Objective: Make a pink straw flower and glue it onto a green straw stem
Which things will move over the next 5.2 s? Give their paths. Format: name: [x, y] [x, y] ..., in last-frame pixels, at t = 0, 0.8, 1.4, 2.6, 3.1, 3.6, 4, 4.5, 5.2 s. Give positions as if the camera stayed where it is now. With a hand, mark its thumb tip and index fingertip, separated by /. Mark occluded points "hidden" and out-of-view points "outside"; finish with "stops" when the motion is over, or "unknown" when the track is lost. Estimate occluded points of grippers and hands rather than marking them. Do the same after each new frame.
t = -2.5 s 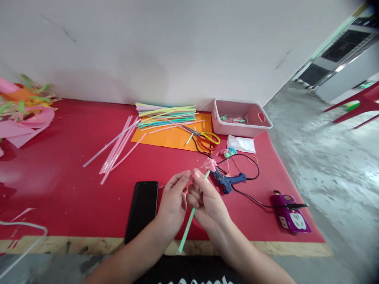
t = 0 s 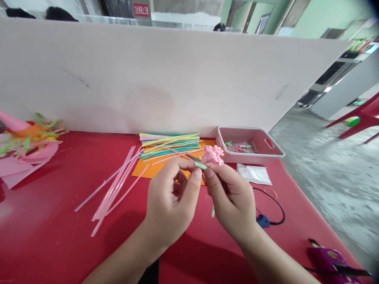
pink pipe-cleaner flower: [213, 155] [232, 194] [210, 169] [223, 213] [204, 176] [204, 173] [212, 186] [222, 218] [210, 176]
green pipe cleaner: [203, 167] [216, 182] [205, 187] [204, 211] [206, 185] [199, 188] [201, 192] [211, 207] [203, 189]
left hand: [198, 171]/[197, 172] [204, 185]/[204, 196] [195, 175]/[194, 184] [196, 211]/[186, 219] [188, 185]/[186, 193] [188, 182]/[176, 198] [193, 194]/[181, 205] [205, 220]/[202, 230] [193, 187]/[187, 200]
right hand: [207, 172]/[202, 183] [217, 169]/[213, 171] [224, 206]/[218, 209] [229, 192]/[221, 196] [233, 203]/[229, 208] [227, 203]/[218, 207] [227, 190]/[219, 198] [237, 192]/[225, 198] [235, 219]/[223, 218]

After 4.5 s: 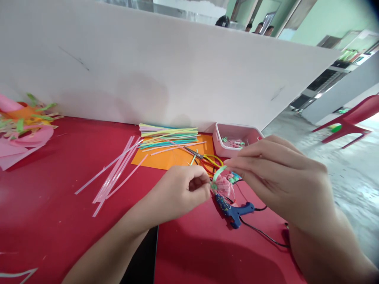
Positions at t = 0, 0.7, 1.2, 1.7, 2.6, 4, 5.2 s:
pink pipe-cleaner flower: [223, 185] [218, 151] [238, 173] [231, 183] [222, 154] [215, 148] [223, 153]
green pipe cleaner: [216, 177] [212, 162] [222, 177] [222, 181] [217, 165] [208, 159] [214, 167]
left hand: [210, 188]/[208, 195] [203, 161]/[199, 169] [222, 179]/[212, 186] [215, 185]/[214, 193] [216, 164]/[202, 177] [210, 160]/[196, 169] [212, 165]/[209, 174]
right hand: [237, 165]/[228, 168] [235, 183]/[227, 180] [239, 167]/[229, 172] [245, 177]/[243, 183] [244, 174]/[238, 172] [229, 172]/[222, 174] [234, 191]/[221, 194]

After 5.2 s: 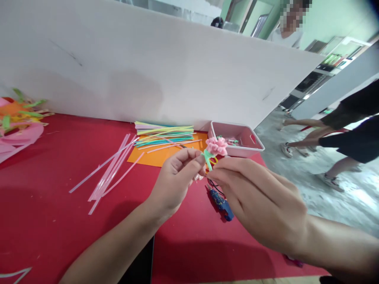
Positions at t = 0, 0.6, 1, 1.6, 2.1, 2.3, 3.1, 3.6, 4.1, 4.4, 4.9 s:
pink pipe-cleaner flower: [216, 146] [225, 153] [232, 156] [236, 160] [234, 154] [235, 154] [240, 155] [238, 158] [250, 167] [251, 179] [233, 158]
green pipe cleaner: [208, 159] [215, 161] [221, 161] [225, 166] [224, 160] [224, 160] [225, 159] [224, 161] [232, 169] [236, 179] [222, 163]
left hand: [207, 157]/[203, 165] [214, 162]/[216, 162] [218, 161]/[220, 168] [222, 162]/[221, 176] [216, 161]/[219, 162] [214, 163]/[222, 163] [219, 165]/[223, 161] [219, 162]/[219, 166] [223, 173]/[227, 177] [227, 182]/[227, 188] [210, 168]/[212, 171]
right hand: [225, 177]/[214, 182] [222, 164]/[224, 163] [224, 162]/[223, 157] [226, 163]/[223, 164] [225, 159]/[223, 161] [225, 159]/[222, 161] [230, 162]/[227, 164] [227, 161]/[224, 162] [230, 163]/[231, 163] [229, 170]/[229, 172] [219, 157]/[220, 165]

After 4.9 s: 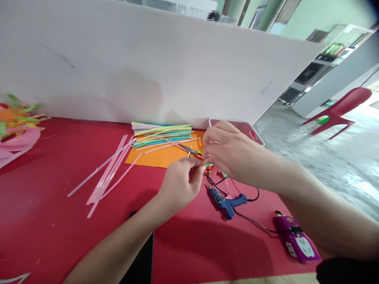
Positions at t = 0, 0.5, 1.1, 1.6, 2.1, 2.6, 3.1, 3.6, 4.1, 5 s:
pink pipe-cleaner flower: [222, 157] [203, 136] [241, 184] [228, 169] [219, 160] [217, 157] [215, 153] [208, 142] [200, 135] [228, 163]
green pipe cleaner: [212, 164] [197, 148] [223, 188] hidden hidden hidden hidden hidden [195, 148] [217, 172]
left hand: [202, 168]/[204, 171] [199, 155]/[191, 160] [218, 191]/[211, 200] [202, 177]/[205, 179] [205, 174]/[205, 177] [197, 165]/[200, 167] [203, 168]/[204, 170] [196, 160]/[196, 163] [192, 156]/[195, 161] [218, 176]/[208, 190]
right hand: [210, 156]/[212, 164] [207, 153]/[206, 156] [214, 181]/[219, 183] unknown

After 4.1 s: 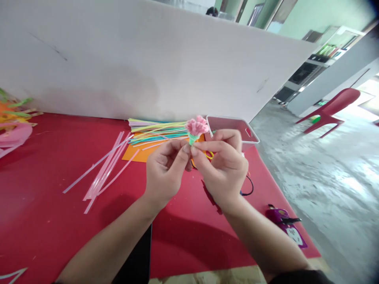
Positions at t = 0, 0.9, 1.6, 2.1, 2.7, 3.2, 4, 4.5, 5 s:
pink pipe-cleaner flower: [197, 126] [224, 153] [223, 151] [200, 160] [195, 169] [195, 176] [195, 175] [229, 161] [201, 176]
green pipe cleaner: [192, 139] [214, 162] [217, 160] [208, 164] [204, 170] [204, 176] [206, 178] [227, 172] [203, 185]
left hand: [190, 146]/[193, 151] [215, 165]/[205, 178] [214, 164]/[209, 154] [208, 153]/[203, 146] [202, 151]/[203, 153] [205, 152]/[205, 157] [201, 148]/[206, 153] [221, 182]/[209, 173] [212, 190]/[207, 187]
right hand: [196, 147]/[195, 148] [212, 166]/[210, 163] [218, 161]/[214, 158] [217, 169]/[213, 168] [210, 175]/[208, 173] [209, 178]/[205, 177] [213, 180]/[207, 182] [225, 178]/[221, 180] [225, 189]/[219, 185]

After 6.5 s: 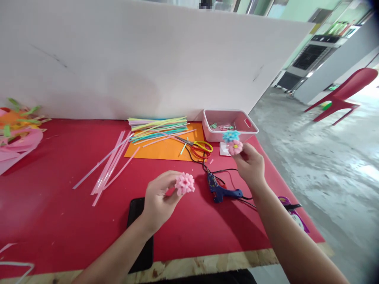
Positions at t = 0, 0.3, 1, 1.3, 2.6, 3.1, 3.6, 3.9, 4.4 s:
pink pipe-cleaner flower: [185, 184] [194, 194] [196, 195] [188, 192] [188, 191] [192, 206] [194, 208] [184, 214] [198, 231]
blue and pink flower bunch: [233, 142] [234, 175] [215, 184] [217, 194] [187, 172] [193, 187] [192, 189] [195, 200] [205, 212]
left hand: [189, 187]/[191, 185] [194, 194]/[200, 194] [203, 205]/[205, 198] [201, 206]/[199, 201] [193, 194]/[191, 190] [190, 202]/[196, 199] [191, 207]/[197, 200] [190, 209]/[195, 208] [187, 218]/[193, 228]
right hand: [229, 152]/[229, 155] [214, 182]/[213, 192] [201, 199]/[197, 197] [200, 203]/[196, 210] [199, 192]/[199, 196] [197, 195]/[197, 196] [198, 196]/[197, 198] [202, 203]/[198, 205] [201, 207]/[203, 210]

